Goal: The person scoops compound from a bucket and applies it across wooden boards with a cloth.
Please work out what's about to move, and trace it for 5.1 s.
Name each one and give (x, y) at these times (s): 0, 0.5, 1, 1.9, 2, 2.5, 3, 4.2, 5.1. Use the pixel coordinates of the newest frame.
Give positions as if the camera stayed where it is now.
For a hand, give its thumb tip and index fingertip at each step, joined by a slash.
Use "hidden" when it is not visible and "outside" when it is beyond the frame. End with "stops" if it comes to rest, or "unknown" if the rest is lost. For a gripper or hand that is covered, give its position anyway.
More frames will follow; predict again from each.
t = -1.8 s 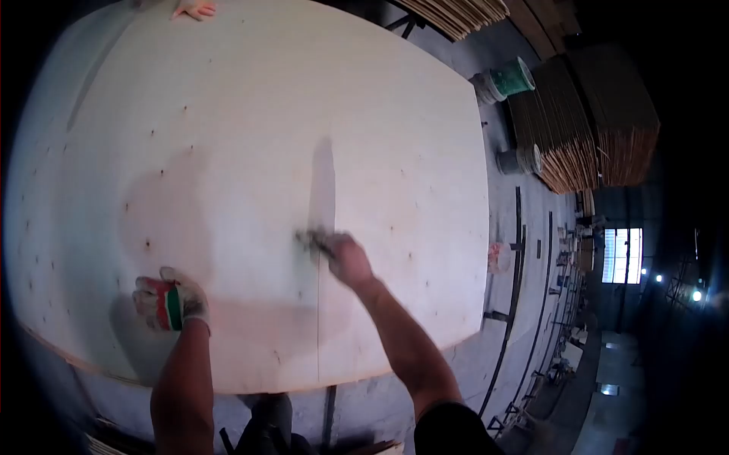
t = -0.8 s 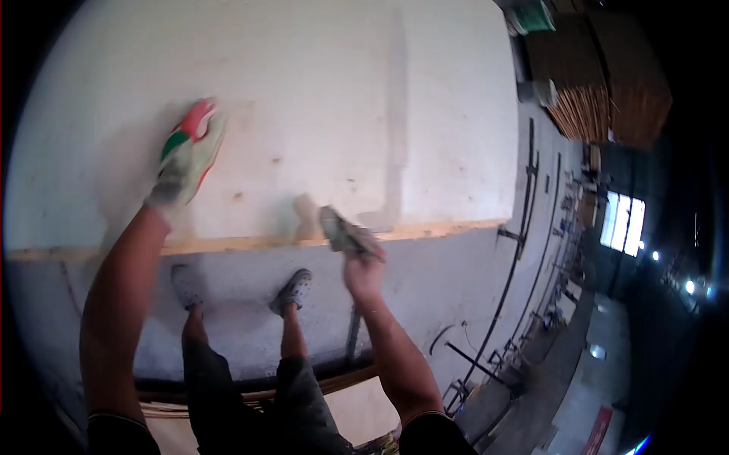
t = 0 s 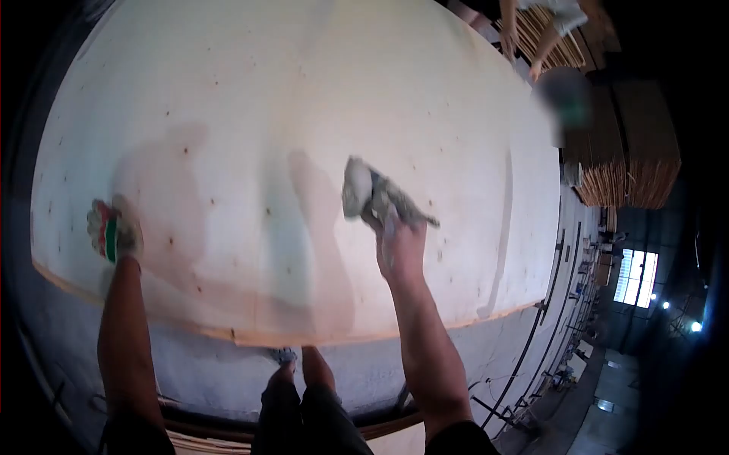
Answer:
compound-covered cloth applicator: (371, 193) (284, 60) (249, 323) (328, 343) (333, 326) (121, 305) hidden hidden hidden
left hand: (119, 198)/(98, 203) (102, 185)/(81, 188) (92, 234)/(72, 210) (53, 233)/(43, 210) (54, 233)/(43, 212) (42, 242)/(35, 219) unknown
right hand: (386, 202)/(380, 184) (296, 58)/(298, 54) (259, 331)/(258, 314) (326, 340)/(330, 329) (342, 324)/(343, 316) (117, 309)/(123, 299) unknown

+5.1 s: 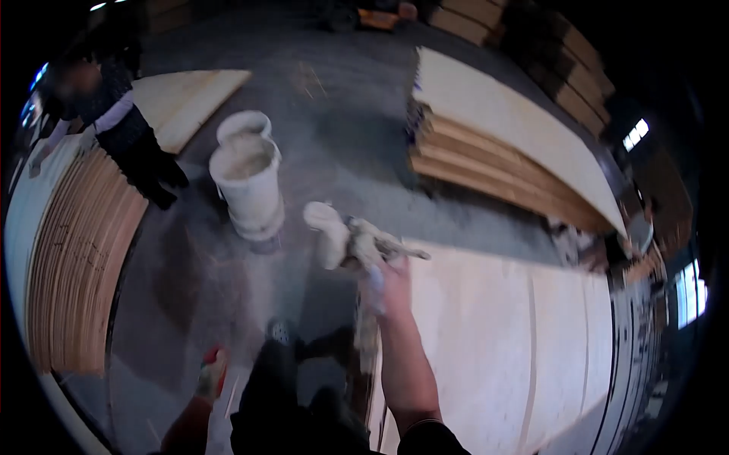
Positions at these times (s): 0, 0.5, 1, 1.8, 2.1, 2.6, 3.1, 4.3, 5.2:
compound-covered cloth applicator: (347, 239) (283, 148) (448, 137) (373, 202) (357, 239) (354, 247) (324, 244) (275, 193) (414, 28)
thin wooden board with purple edge marks: (518, 119) (518, 119) (500, 99) (437, 117) (416, 161) (393, 218) (511, 190) stops
left hand: (221, 353)/(226, 356) (270, 202)/(270, 205) (423, 94)/(424, 100) (376, 73)/(379, 75) (377, 107)/(382, 106) (364, 189)/(371, 195) (367, 209)/(372, 217) (302, 179)/(302, 185) (386, 35)/(387, 38)
right hand: (361, 240)/(358, 224) (287, 152)/(282, 151) (449, 135)/(443, 136) (365, 197)/(367, 200) (352, 235)/(351, 236) (354, 240)/(354, 238) (329, 245)/(331, 246) (270, 192)/(274, 196) (413, 27)/(417, 28)

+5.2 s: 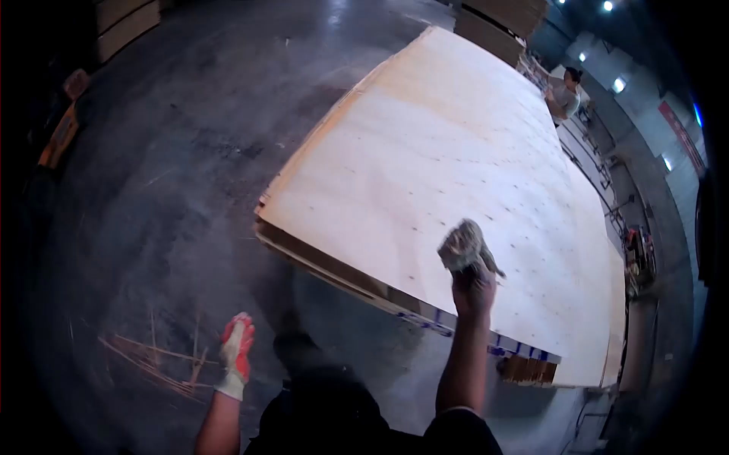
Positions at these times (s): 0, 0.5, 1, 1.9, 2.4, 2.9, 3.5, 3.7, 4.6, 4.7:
compound-covered cloth applicator: (466, 249) (278, 104) (314, 112) (434, 92) (478, 140) (369, 91) (376, 69) (395, 55) (460, 55) (472, 66)
left hand: (237, 325)/(242, 316) (122, 224)/(130, 227) (245, 76)/(251, 83) (420, 64)/(420, 61) (417, 67)/(422, 63) (409, 65)/(416, 62) (399, 55)/(405, 56) (400, 39)/(403, 41) (440, 47)/(444, 45) (439, 45)/(444, 44)
right hand: (473, 254)/(469, 232) (282, 100)/(287, 96) (314, 111)/(321, 112) (435, 89)/(436, 95) (480, 139)/(481, 143) (370, 89)/(375, 93) (376, 67)/(378, 71) (396, 54)/(397, 58) (460, 53)/(461, 57) (474, 65)/(474, 67)

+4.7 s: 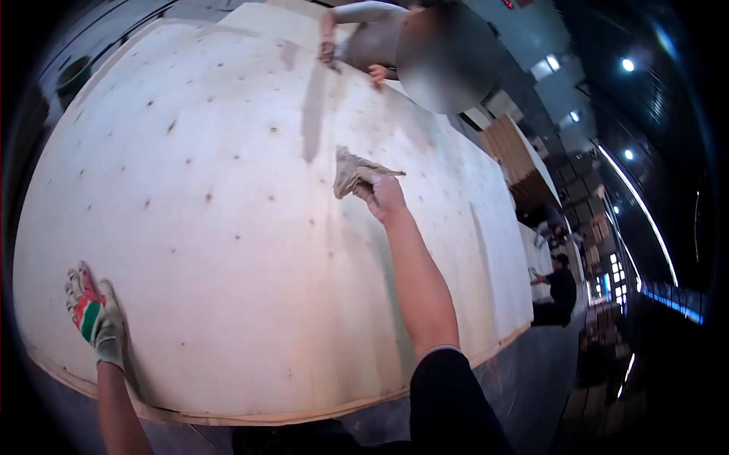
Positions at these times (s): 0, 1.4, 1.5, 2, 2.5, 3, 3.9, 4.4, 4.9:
compound-covered cloth applicator: (357, 174) (270, 404) (240, 337) (147, 354) (65, 395) hidden hidden hidden (103, 36)
left hand: (100, 285)/(81, 264) (35, 300)/(24, 282) unknown
right hand: (366, 171)/(357, 169) (267, 410)/(268, 392) (238, 345)/(242, 327) (144, 349)/(150, 337) (67, 399)/(66, 388) unknown

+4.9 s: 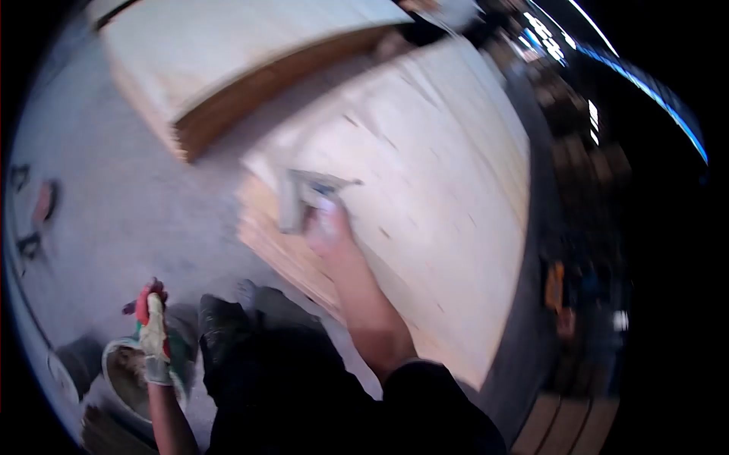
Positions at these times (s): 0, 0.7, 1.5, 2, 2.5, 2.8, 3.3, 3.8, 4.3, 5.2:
compound-covered cloth applicator: (305, 196) hidden hidden hidden outside outside outside outside outside outside

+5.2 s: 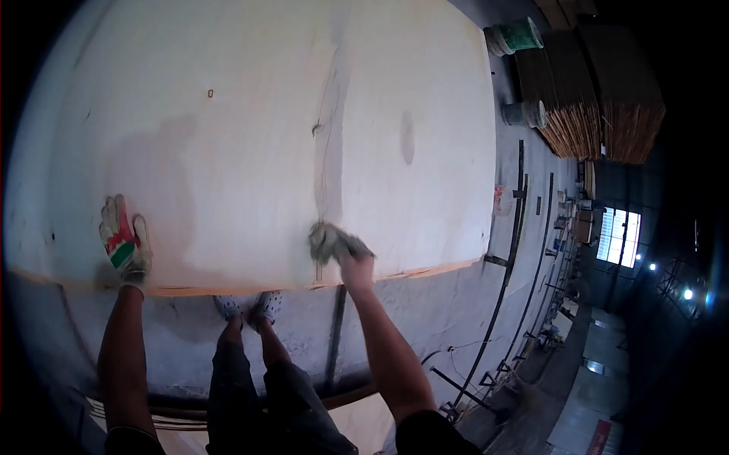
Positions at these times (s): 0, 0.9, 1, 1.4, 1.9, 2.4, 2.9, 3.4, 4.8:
compound-covered cloth applicator: (334, 243) (310, 166) (302, 136) (256, 156) (147, 119) (52, 141) hidden (33, 283) hidden
left hand: (136, 212)/(121, 192) (125, 210)/(106, 190) (120, 212)/(103, 190) (42, 152)/(32, 147) (42, 140)/(32, 137) unknown
right hand: (340, 245)/(339, 233) (312, 171)/(313, 157) (304, 142)/(310, 129) (265, 153)/(265, 146) (147, 121)/(150, 116) (52, 140)/(55, 136) unknown

